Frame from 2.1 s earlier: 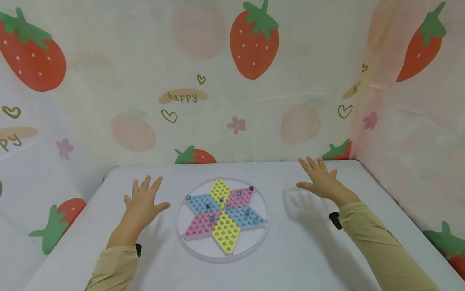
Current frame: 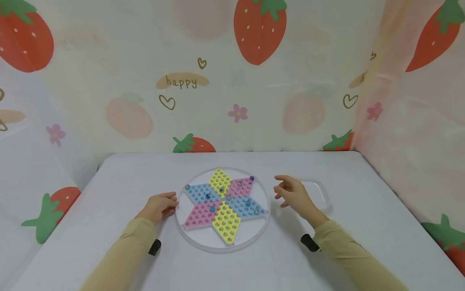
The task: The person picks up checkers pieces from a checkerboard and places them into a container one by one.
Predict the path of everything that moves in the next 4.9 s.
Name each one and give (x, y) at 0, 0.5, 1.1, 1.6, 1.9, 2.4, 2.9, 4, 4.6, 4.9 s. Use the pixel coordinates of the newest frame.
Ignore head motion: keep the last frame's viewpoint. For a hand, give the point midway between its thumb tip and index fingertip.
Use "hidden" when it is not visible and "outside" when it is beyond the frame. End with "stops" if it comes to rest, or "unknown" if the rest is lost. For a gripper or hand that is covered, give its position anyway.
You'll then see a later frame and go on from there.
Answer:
clear greenish glass marble: (256, 212) (256, 212) (256, 212) (257, 211) (256, 211) (257, 211) (260, 204) (295, 177) (300, 176) (298, 180)
right hand: (269, 180) (261, 190) (253, 202) (253, 206) (252, 207) (253, 206) (255, 200) (287, 174) stops

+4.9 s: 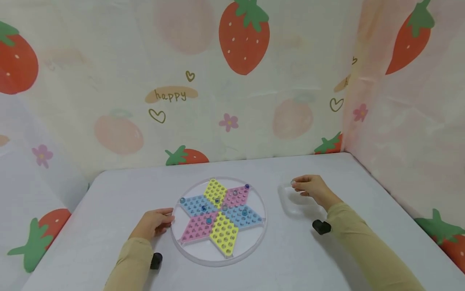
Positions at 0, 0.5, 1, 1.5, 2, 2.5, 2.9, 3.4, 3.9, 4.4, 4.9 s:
clear greenish glass marble: (293, 184) (292, 186) (293, 189) (286, 192) stops
right hand: (285, 180) (284, 184) (286, 184) (287, 177) (283, 176) (271, 179) (261, 184) (253, 191) (247, 197) (242, 205) (240, 207)

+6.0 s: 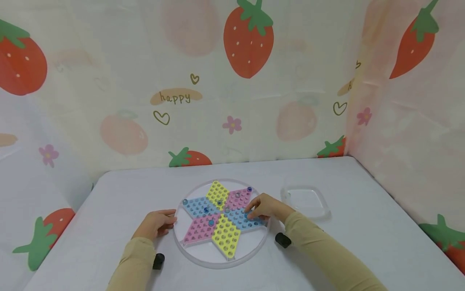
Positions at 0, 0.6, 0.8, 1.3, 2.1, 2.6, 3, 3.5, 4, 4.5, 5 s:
light blue glass marble: (246, 215) (247, 215) (247, 215) (249, 213) (272, 200) (292, 192) (297, 190) (297, 194) (294, 199) (293, 201) (294, 207)
right hand: (243, 210) (243, 211) (243, 211) (245, 209) (266, 198) (284, 190) (288, 188) (289, 191) (286, 197) (286, 200) (285, 195)

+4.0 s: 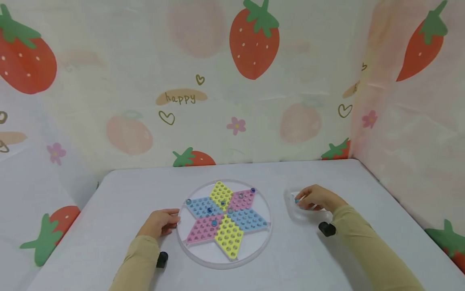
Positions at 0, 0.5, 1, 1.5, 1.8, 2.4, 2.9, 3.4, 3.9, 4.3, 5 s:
right hand: (289, 199) (289, 202) (289, 196) (286, 178) (279, 173) (263, 175) (253, 181) (250, 183) (249, 185) stops

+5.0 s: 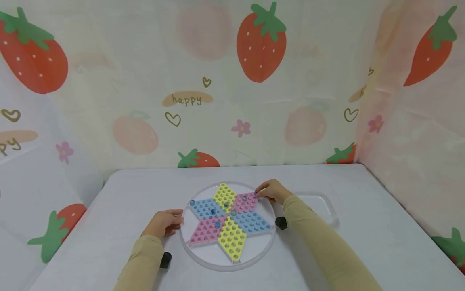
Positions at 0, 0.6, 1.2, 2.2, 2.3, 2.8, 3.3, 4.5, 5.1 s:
dark blue glass marble: (256, 193) (260, 191) (277, 183) (300, 188) (301, 189) (301, 195) (300, 202) hidden hidden
right hand: (252, 191) (256, 187) (271, 182) (291, 187) (292, 188) (292, 194) (292, 200) (289, 187) (270, 180)

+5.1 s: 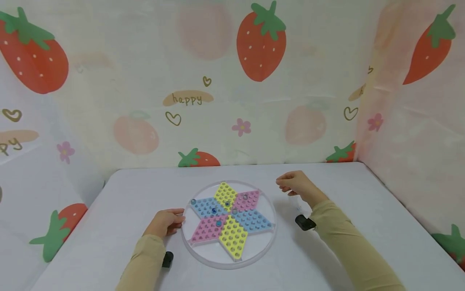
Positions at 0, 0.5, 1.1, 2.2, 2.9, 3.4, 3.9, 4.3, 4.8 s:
clear grayish glass marble: (246, 196) (246, 196) (246, 196) (245, 197) (252, 194) (258, 190) (273, 186) (287, 185) (300, 186)
right hand: (270, 179) (253, 181) (241, 189) (241, 195) (247, 191) (253, 187) (266, 183) (279, 182) (292, 184)

